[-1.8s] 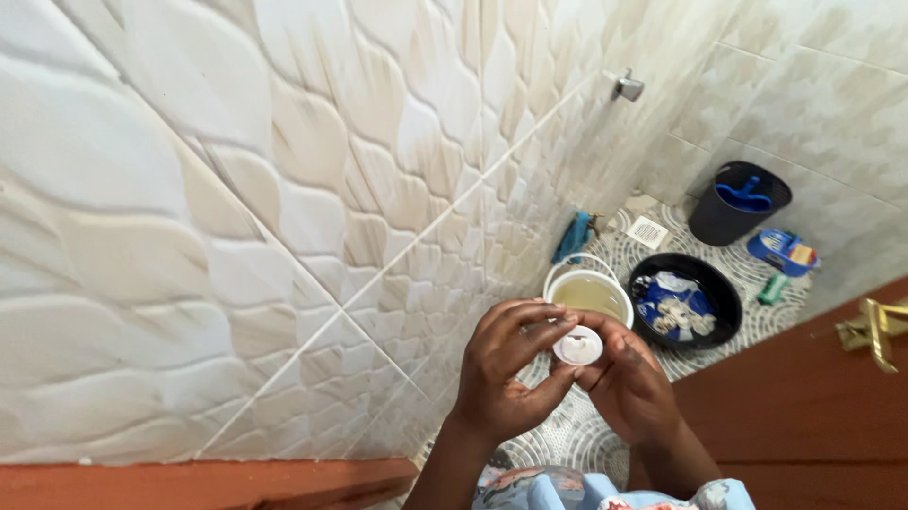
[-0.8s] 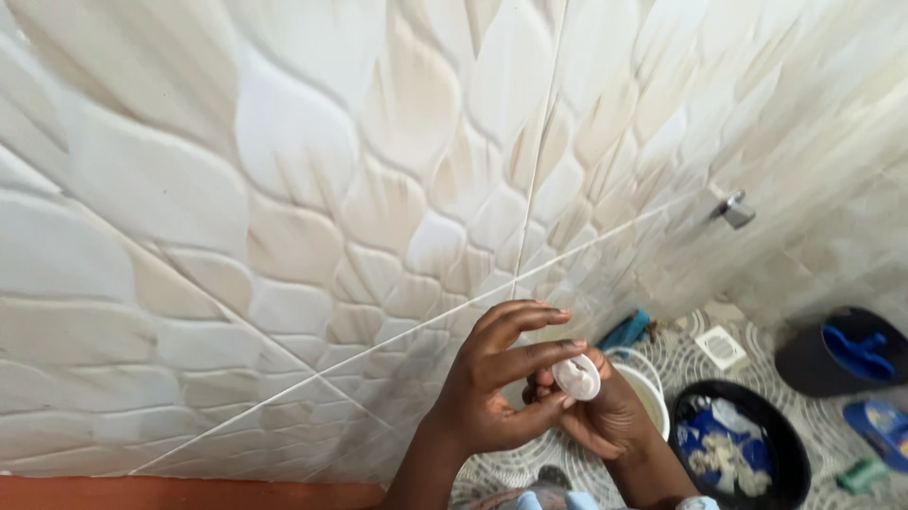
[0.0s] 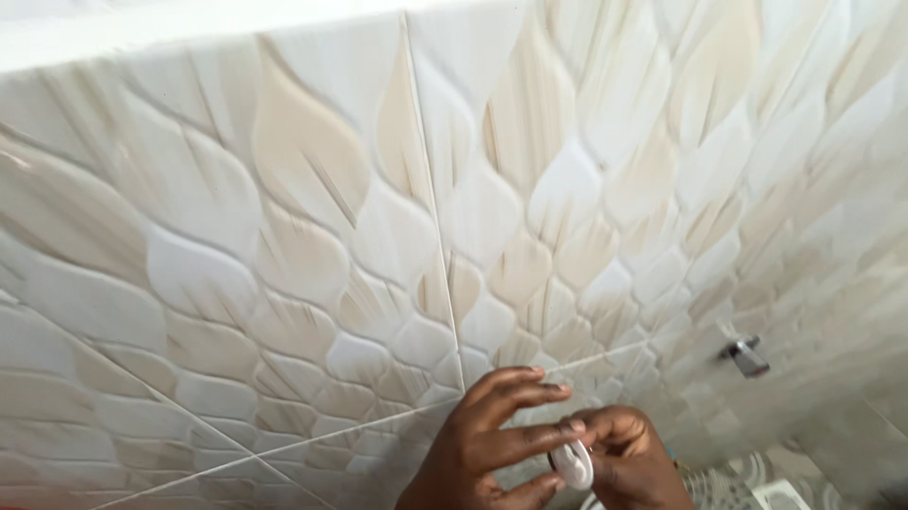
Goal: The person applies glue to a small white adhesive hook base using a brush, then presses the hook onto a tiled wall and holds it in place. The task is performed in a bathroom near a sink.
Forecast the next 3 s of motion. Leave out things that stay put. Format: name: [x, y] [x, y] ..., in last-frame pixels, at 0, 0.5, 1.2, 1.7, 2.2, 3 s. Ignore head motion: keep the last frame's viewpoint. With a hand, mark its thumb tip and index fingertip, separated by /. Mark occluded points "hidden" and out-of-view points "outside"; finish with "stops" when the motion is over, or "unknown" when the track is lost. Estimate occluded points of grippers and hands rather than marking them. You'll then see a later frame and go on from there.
round white adhesive hook: [572, 462] [548, 433] [444, 347] [317, 383] [217, 390] outside
left hand: [552, 484]/[573, 433] [515, 464]/[538, 396] [372, 429]/[339, 432] [282, 419]/[251, 430] [193, 409]/[171, 414] outside
right hand: [586, 461]/[582, 447] [566, 431]/[558, 429] [451, 364]/[458, 358] [340, 402]/[346, 385] [315, 370]/[318, 351] outside/[15, 71]

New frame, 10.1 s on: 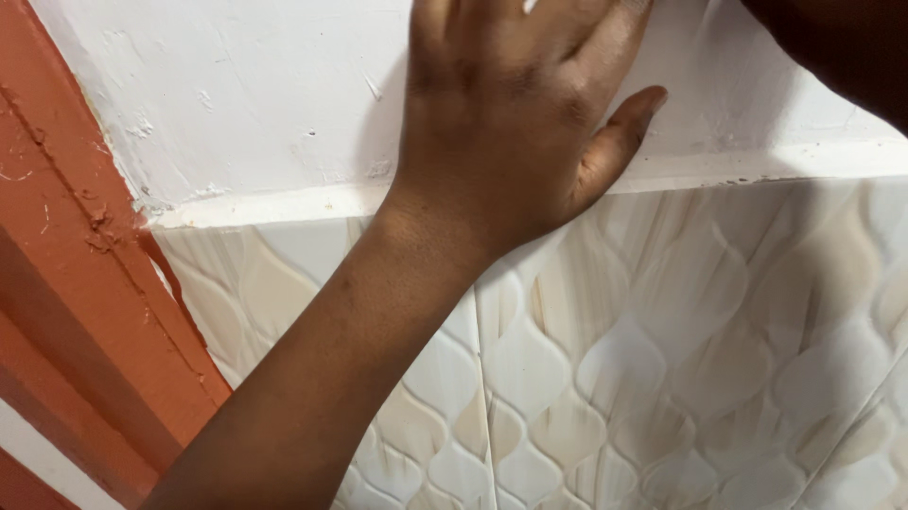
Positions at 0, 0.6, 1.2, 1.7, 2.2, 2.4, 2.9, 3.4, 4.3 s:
left hand: [636, 95]/outside [624, 102]/outside [648, 107]/outside [661, 140]/outside [653, 131]/outside [655, 122]/outside [655, 113]/outside [641, 101]/outside [639, 130]/outside

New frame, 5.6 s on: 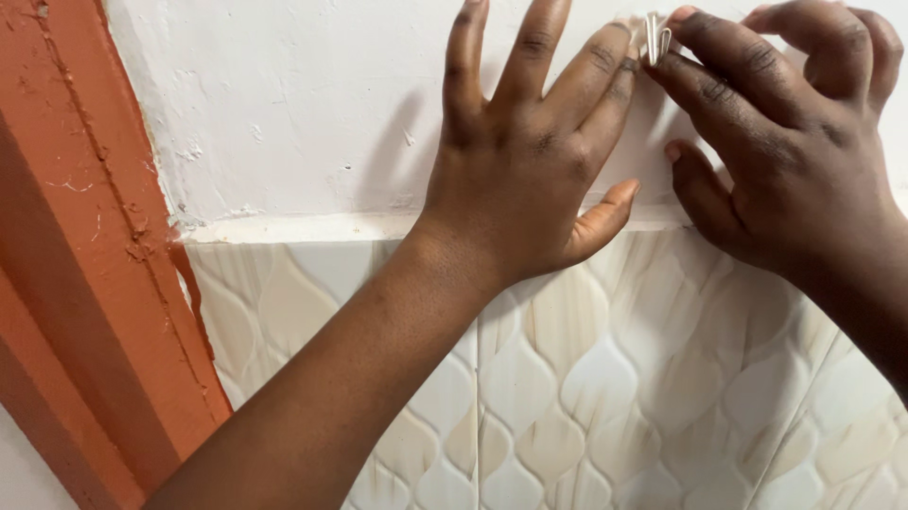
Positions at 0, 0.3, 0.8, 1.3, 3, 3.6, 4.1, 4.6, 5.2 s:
left hand: [623, 178]/[601, 81] [636, 179]/[609, 84] [645, 172]/[618, 62] [633, 167]/[602, 85] [645, 14]/[632, 14] unknown
right hand: [675, 141]/[661, 63] [684, 151]/[672, 70] [659, 159]/[673, 52] [675, 146]/[668, 60] [683, 144]/[681, 42] [704, 136]/[664, 73] [704, 125]/[687, 60] outside/[853, 79] outside/[786, 58]

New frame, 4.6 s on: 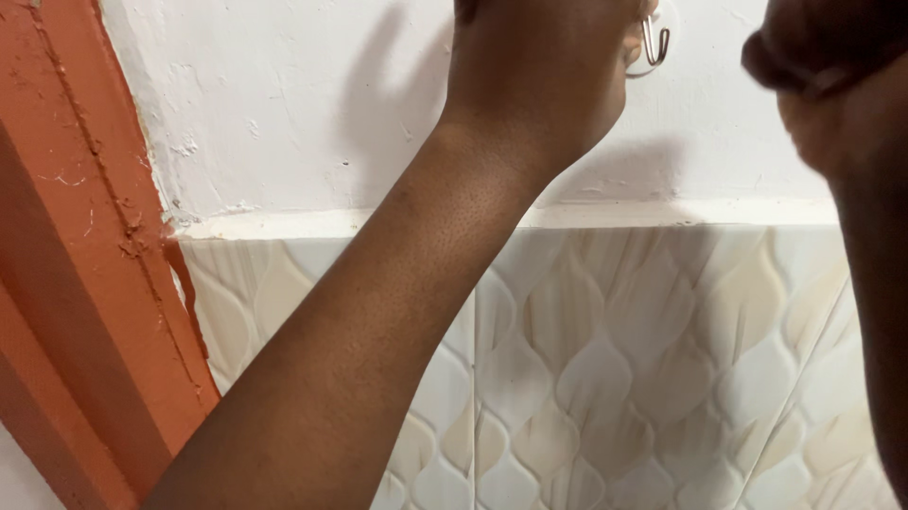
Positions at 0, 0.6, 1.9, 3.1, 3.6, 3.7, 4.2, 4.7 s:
left hand: [612, 13]/[618, 29] [611, 7]/outside outside outside unknown
right hand: outside/[836, 80] outside/[772, 59] outside/[749, 51] outside/[762, 59] outside/[751, 52] outside/[755, 50] outside/[769, 45] [759, 23]/[763, 74]

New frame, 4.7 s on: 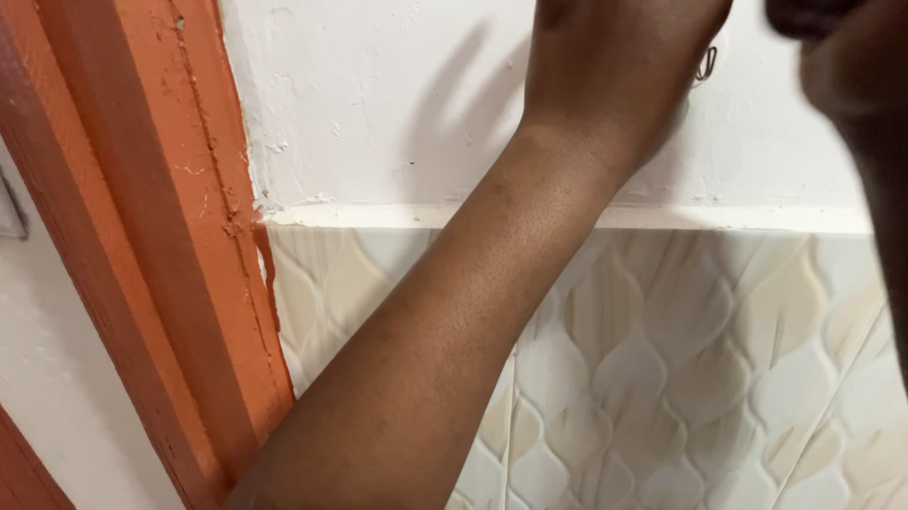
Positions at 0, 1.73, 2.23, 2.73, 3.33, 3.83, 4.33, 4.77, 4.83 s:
left hand: [665, 4]/[698, 17] [661, 44]/[675, 50] [667, 161]/[717, 78] [757, 244]/[715, 123] [783, 252]/[711, 137] [844, 249]/[721, 105] [844, 251]/[723, 109] [834, 246]/[717, 114] [834, 246]/[719, 113]
right hand: [809, 49]/[811, 96] [734, 76]/[757, 98] [732, 82]/[760, 97] [748, 81]/[771, 97] [747, 78]/[770, 90] [774, 40]/[800, 59] outside outside outside

